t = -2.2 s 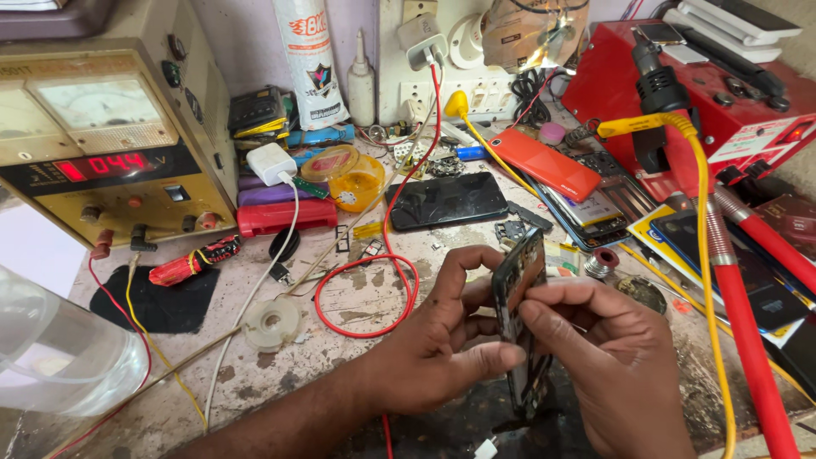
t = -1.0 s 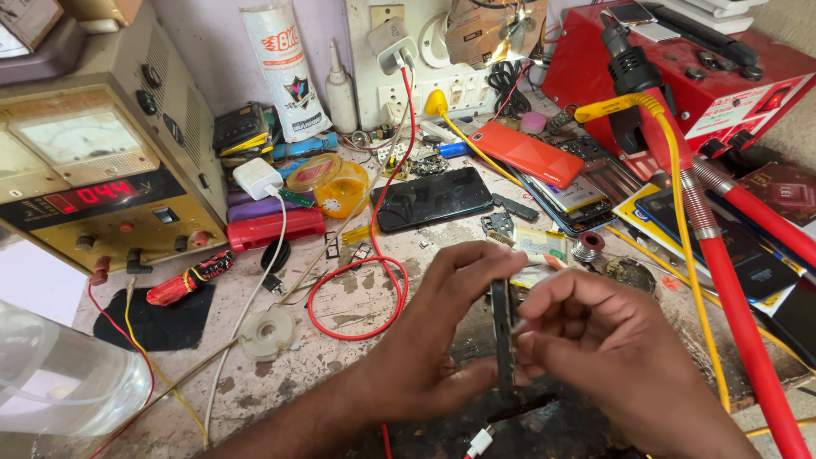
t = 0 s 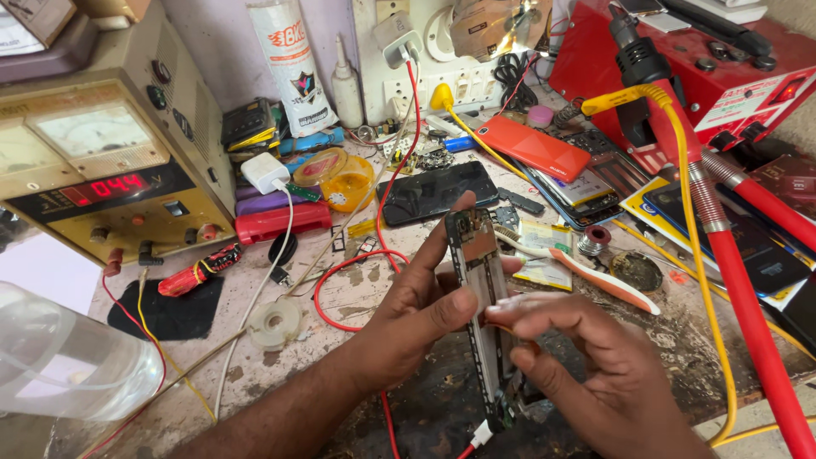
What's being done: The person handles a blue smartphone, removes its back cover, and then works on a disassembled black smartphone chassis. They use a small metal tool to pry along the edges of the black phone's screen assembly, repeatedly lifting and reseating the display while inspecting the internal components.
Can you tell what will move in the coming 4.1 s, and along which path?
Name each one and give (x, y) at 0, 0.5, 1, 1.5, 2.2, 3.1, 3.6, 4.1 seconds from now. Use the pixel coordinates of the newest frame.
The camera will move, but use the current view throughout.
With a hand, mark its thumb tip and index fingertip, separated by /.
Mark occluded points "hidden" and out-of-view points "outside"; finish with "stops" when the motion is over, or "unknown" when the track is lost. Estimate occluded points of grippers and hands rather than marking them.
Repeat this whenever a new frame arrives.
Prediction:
black smartphone with open back: (487, 316) (472, 301) (473, 298) (487, 318) (491, 310) (498, 312) (476, 286) (493, 279)
left hand: (464, 294)/(465, 200) (438, 261)/(450, 197) (437, 256)/(475, 229) (456, 286)/(459, 207) (521, 360)/(457, 210) (524, 385)/(453, 212) (504, 307)/(441, 199) (480, 279)/(470, 234)
right hand: (522, 357)/(521, 332) (514, 402)/(521, 353) (514, 360)/(513, 345) (485, 456)/(500, 322) (503, 415)/(509, 314) (517, 423)/(520, 313) (496, 388)/(495, 301) (538, 314)/(552, 252)

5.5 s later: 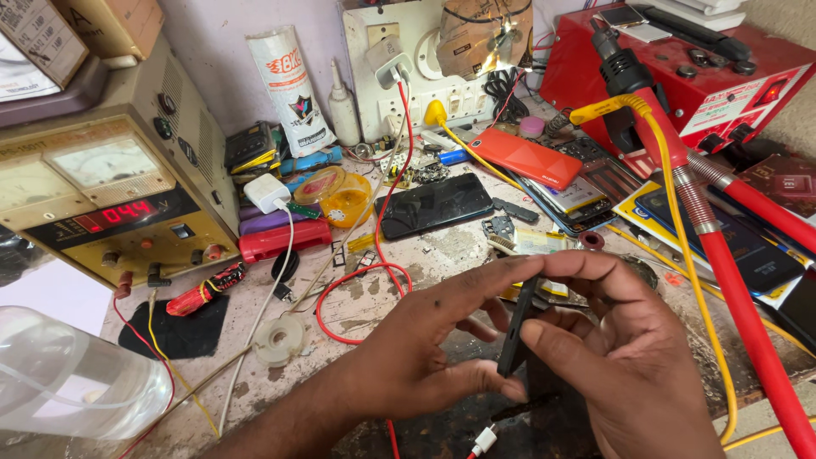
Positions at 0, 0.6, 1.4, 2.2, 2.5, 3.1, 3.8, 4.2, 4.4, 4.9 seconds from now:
black smartphone with open back: (518, 325) (523, 325) (419, 285) (440, 313) (438, 317) (432, 311) (436, 314) (442, 316) (452, 316) (472, 296)
small metal pry blade: (553, 314) (553, 314) (553, 314) (550, 319) (549, 323) (554, 317) (579, 326) (624, 359) (644, 446) (514, 261)
left hand: (506, 394)/(526, 260) (519, 387)/(519, 260) (365, 217)/(427, 191) (382, 251)/(475, 241) (379, 253)/(473, 242) (372, 249)/(466, 241) (373, 255)/(467, 246) (452, 287)/(475, 254) (471, 296)/(491, 259) (488, 296)/(475, 267)
right hand: (538, 332)/(551, 266) (541, 331)/(548, 266) (617, 292)/(617, 273) (556, 314)/(551, 301) (567, 332)/(526, 305) (574, 333)/(547, 311) (639, 357)/(595, 318) (652, 445)/(641, 363) (691, 440)/(664, 413) (547, 278)/(547, 251)

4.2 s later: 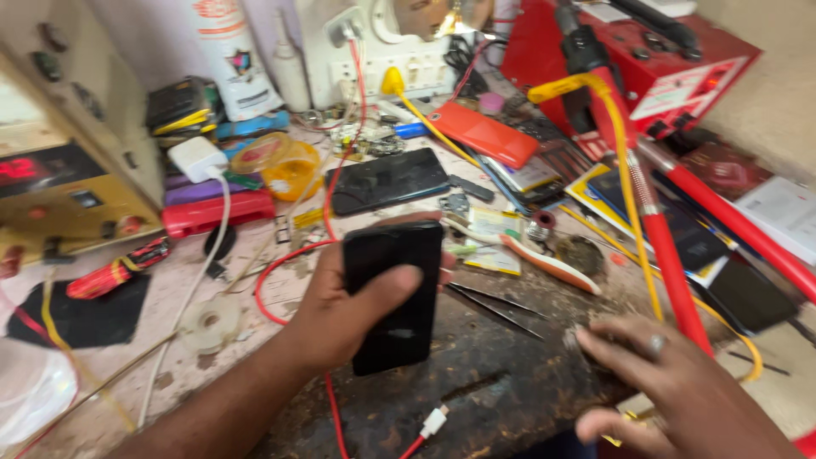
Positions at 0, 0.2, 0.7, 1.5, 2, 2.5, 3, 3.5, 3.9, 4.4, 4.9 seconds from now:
black smartphone with open back: (393, 300) (404, 299) (425, 278) (422, 275) (424, 279) (428, 282) (433, 293) (434, 297) stops
small metal pry blade: (573, 339) (587, 421) (487, 243) (479, 279) (483, 290) (484, 293) (492, 297) (485, 301) (490, 308) (486, 311) (489, 304)
left hand: (404, 269)/(430, 233) (425, 278)/(446, 239) (442, 277)/(430, 247) (463, 297)/(394, 228) (460, 299)/(397, 231) (462, 306)/(404, 238) (462, 319)/(412, 239) (464, 327)/(416, 247) (469, 332)/(420, 250) (463, 333)/(415, 256) (461, 331)/(415, 258)
right hand: (593, 419)/(586, 343) (626, 411)/(603, 388) (503, 259)/(504, 231) (494, 286)/(503, 267) (492, 303)/(503, 291) (484, 303)/(496, 279) (502, 319)/(513, 294) (485, 316)/(495, 310) (493, 330)/(496, 333) (493, 329)/(497, 319) (507, 324)/(505, 298)

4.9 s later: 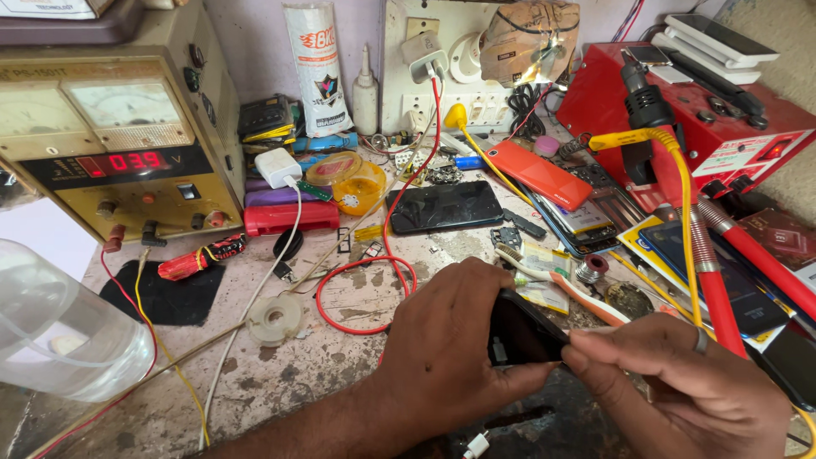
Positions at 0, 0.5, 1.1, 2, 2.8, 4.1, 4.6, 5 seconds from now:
black smartphone with open back: (522, 331) (518, 329) (520, 335) (528, 333) (533, 345) stops
small metal pry blade: (567, 342) (558, 339) (566, 342) (579, 321) (593, 287) (578, 327) stops
left hand: (540, 365)/(507, 288) (542, 361)/(506, 285) (542, 371)/(510, 286) (555, 373)/(510, 269) (567, 394)/(522, 283) (562, 399)/(530, 296) stops
right hand: (584, 364)/(588, 338) (566, 363)/(579, 357) (571, 351)/(580, 328) (596, 335)/(611, 314) (636, 309)/(624, 289) (586, 356)/(608, 332) stops

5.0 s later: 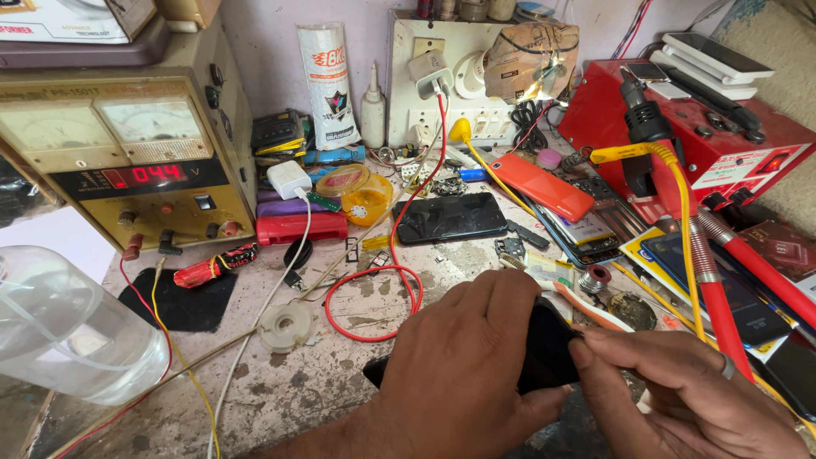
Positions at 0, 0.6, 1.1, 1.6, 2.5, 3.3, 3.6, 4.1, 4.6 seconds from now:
black smartphone with open back: (533, 349) (528, 346) (520, 346) (519, 345) (519, 347) (514, 350) (518, 354) (477, 381) (500, 361)
small metal pry blade: (574, 331) (564, 324) (551, 321) (547, 322) (538, 313) (548, 314) (562, 319) (550, 322) (581, 328)
left hand: (559, 399)/(530, 299) (550, 395)/(522, 299) (545, 388)/(517, 297) (548, 385)/(520, 297) (545, 387)/(515, 308) (541, 393)/(507, 312) (540, 381)/(508, 326) (553, 404)/(532, 346) (555, 398)/(528, 318)
right hand: (586, 357)/(603, 332) (574, 344)/(589, 330) (556, 335)/(568, 319) (551, 334)/(561, 323) (545, 327)/(554, 316) (552, 327)/(565, 311) (559, 331)/(572, 312) (559, 332)/(570, 321) (585, 341)/(602, 334)

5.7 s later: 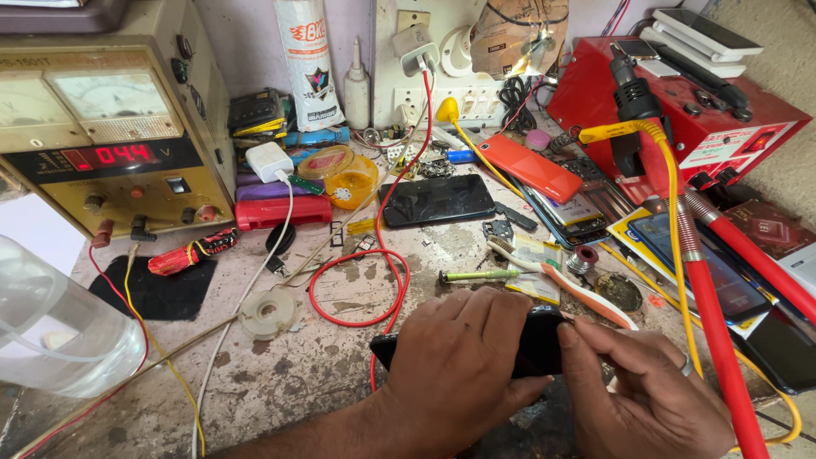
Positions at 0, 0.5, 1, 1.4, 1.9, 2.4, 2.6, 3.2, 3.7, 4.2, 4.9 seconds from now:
black smartphone with open back: (485, 347) (472, 353) (470, 353) (470, 355) (469, 356) (472, 358) (473, 351) (467, 346) (468, 344) (453, 328) (537, 328)
small metal pry blade: (565, 317) (563, 325) (562, 325) (564, 327) (563, 327) (568, 338) (568, 340) (557, 348) (558, 347) (543, 333) (593, 300)
left hand: (542, 385)/(520, 312) (537, 381)/(522, 317) (537, 381)/(518, 321) (535, 385)/(520, 321) (537, 374)/(520, 324) (527, 352)/(531, 321) (523, 391)/(524, 334) (537, 378)/(521, 347) (539, 378)/(522, 347) (521, 362)/(502, 310) (565, 333)/(571, 295)
right hand: (565, 331)/(589, 316) (566, 343)/(583, 331) (566, 341)/(583, 329) (568, 337)/(586, 332) (568, 338)/(587, 326) (580, 352)/(592, 339) (576, 356)/(589, 342) (565, 364)/(576, 351) (566, 362)/(575, 351) (568, 347)/(575, 336) (606, 323)/(617, 311)

